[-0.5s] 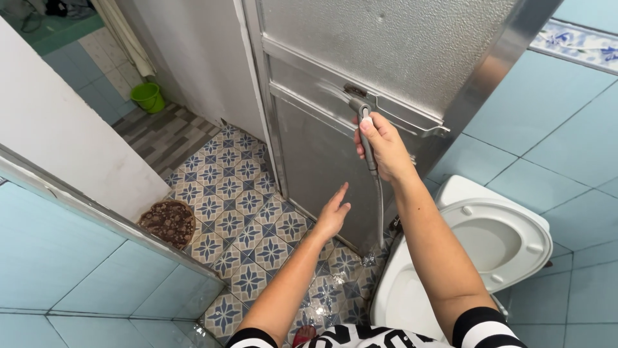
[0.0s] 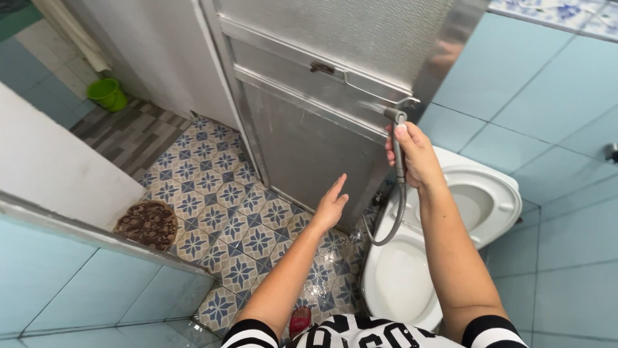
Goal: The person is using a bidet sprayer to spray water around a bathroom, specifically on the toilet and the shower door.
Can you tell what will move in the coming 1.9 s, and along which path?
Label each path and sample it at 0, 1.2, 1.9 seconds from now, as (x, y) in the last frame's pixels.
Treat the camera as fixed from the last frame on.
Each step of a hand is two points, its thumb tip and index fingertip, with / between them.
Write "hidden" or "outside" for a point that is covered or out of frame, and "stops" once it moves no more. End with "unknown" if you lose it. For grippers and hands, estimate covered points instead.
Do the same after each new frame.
metal bidet sprayer: (398, 130) (464, 105) (546, 135)
left hand: (347, 195)/(344, 174) (345, 200)/(343, 179) (372, 190)/(373, 166)
right hand: (399, 127)/(388, 131) (475, 117)/(453, 100) (557, 163)/(530, 119)

